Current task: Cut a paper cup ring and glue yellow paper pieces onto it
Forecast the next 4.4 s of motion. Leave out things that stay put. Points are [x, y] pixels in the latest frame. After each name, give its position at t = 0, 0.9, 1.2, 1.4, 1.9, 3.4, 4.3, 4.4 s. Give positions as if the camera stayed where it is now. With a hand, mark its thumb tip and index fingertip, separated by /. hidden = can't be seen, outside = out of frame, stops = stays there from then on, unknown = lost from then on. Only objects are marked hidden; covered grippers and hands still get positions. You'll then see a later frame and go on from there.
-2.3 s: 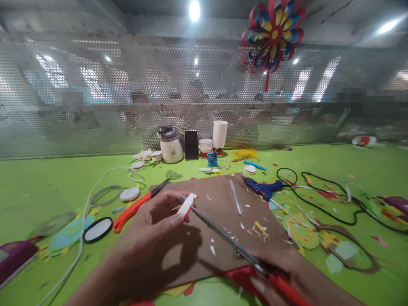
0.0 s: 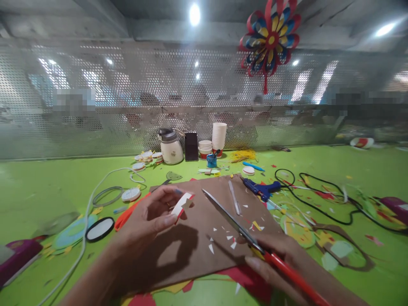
white and red paper cup base ring: [182, 205] [179, 220] [180, 224] [184, 223] [188, 224] [187, 230] [190, 233] [189, 233]
large scissors with red and yellow handles: [255, 245] [252, 224] [248, 221] [249, 220] [251, 220] [253, 219] stops
left hand: [178, 217]/[183, 195] [166, 216]/[186, 205] [170, 216]/[188, 210] [176, 212]/[194, 210] [179, 217]/[198, 213] [176, 220]/[196, 219] [182, 220]/[199, 221] [183, 220]/[199, 221]
right hand: [249, 259]/[243, 262] [270, 229]/[247, 211] [263, 221]/[244, 208] [265, 221]/[246, 209] [270, 219]/[248, 209] [270, 219]/[249, 209] [276, 219]/[253, 213] [275, 219]/[253, 213]

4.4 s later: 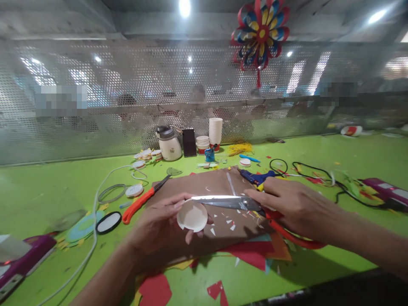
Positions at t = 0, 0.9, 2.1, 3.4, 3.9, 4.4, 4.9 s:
white and red paper cup base ring: [192, 216] [191, 219] [188, 206] [178, 189] [182, 190] [184, 192] [187, 196]
large scissors with red and yellow handles: [250, 203] [252, 204] [265, 194] [231, 216] [234, 214] stops
left hand: [186, 206]/[200, 206] [187, 203]/[202, 210] [178, 205]/[192, 189] [188, 196]/[181, 177] [187, 201]/[184, 176] [189, 203]/[187, 178] [191, 204]/[189, 180]
right hand: [267, 201]/[247, 197] [267, 203]/[251, 199] [262, 198]/[248, 191] [252, 231]/[228, 210] [256, 225]/[233, 206] [255, 220]/[234, 207] [253, 218]/[235, 206]

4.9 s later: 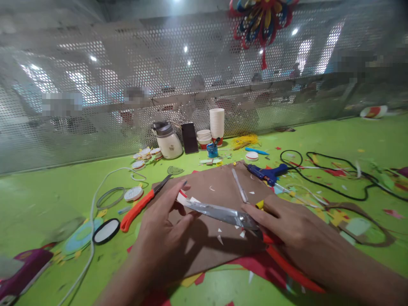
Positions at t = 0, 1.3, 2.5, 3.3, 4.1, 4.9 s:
white and red paper cup base ring: [187, 201] [187, 200] [187, 200] [187, 199] [184, 198] [179, 197]
large scissors with red and yellow handles: [247, 222] [248, 224] [248, 226] [249, 224] [254, 224] [246, 212]
left hand: [192, 211]/[188, 182] [192, 209]/[187, 181] [193, 206]/[187, 181] [193, 208]/[187, 180] [196, 210]/[190, 180] [194, 202]/[186, 187]
right hand: [267, 226]/[244, 211] [270, 233]/[244, 214] [271, 237]/[243, 220] [274, 237]/[244, 220] [273, 235]/[242, 223] [259, 224]/[246, 209]

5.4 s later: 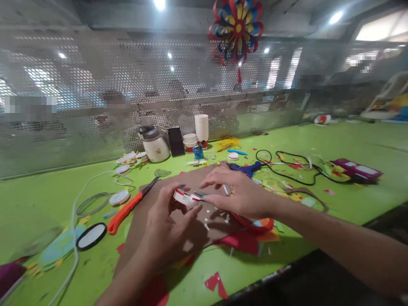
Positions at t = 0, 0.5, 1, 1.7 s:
white and red paper cup base ring: [187, 198] [188, 200] [190, 201] [195, 193]
left hand: [195, 204]/[185, 187] [199, 205]/[191, 196] [199, 206]/[190, 199] [188, 192]/[198, 189]
right hand: [207, 200]/[200, 192] [195, 210]/[199, 207] [202, 210]/[199, 205] [205, 198]/[205, 195]

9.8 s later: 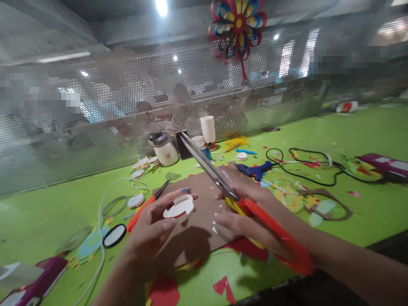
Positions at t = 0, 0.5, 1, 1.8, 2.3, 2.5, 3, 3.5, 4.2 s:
white and red paper cup base ring: [179, 208] [189, 214] [191, 214] [195, 213] [177, 202] [167, 198] [168, 201] [177, 213] [185, 214]
large scissors with red and yellow handles: [231, 194] [215, 195] [215, 201] [217, 194] [222, 198] [226, 199] [230, 198] [244, 209] [250, 213]
left hand: [176, 219]/[183, 192] [195, 230]/[189, 187] [196, 227]/[193, 190] [188, 213]/[202, 194] [170, 197]/[184, 190] [161, 191]/[171, 191] [164, 191]/[170, 196] [180, 195]/[187, 208] [188, 197]/[192, 207]
right hand: [218, 221]/[217, 203] [208, 219]/[203, 208] [211, 220]/[199, 203] [210, 220]/[200, 200] [223, 214]/[211, 205] [239, 209]/[220, 196] [244, 197]/[228, 189] [265, 202]/[243, 204] [272, 211]/[246, 211]

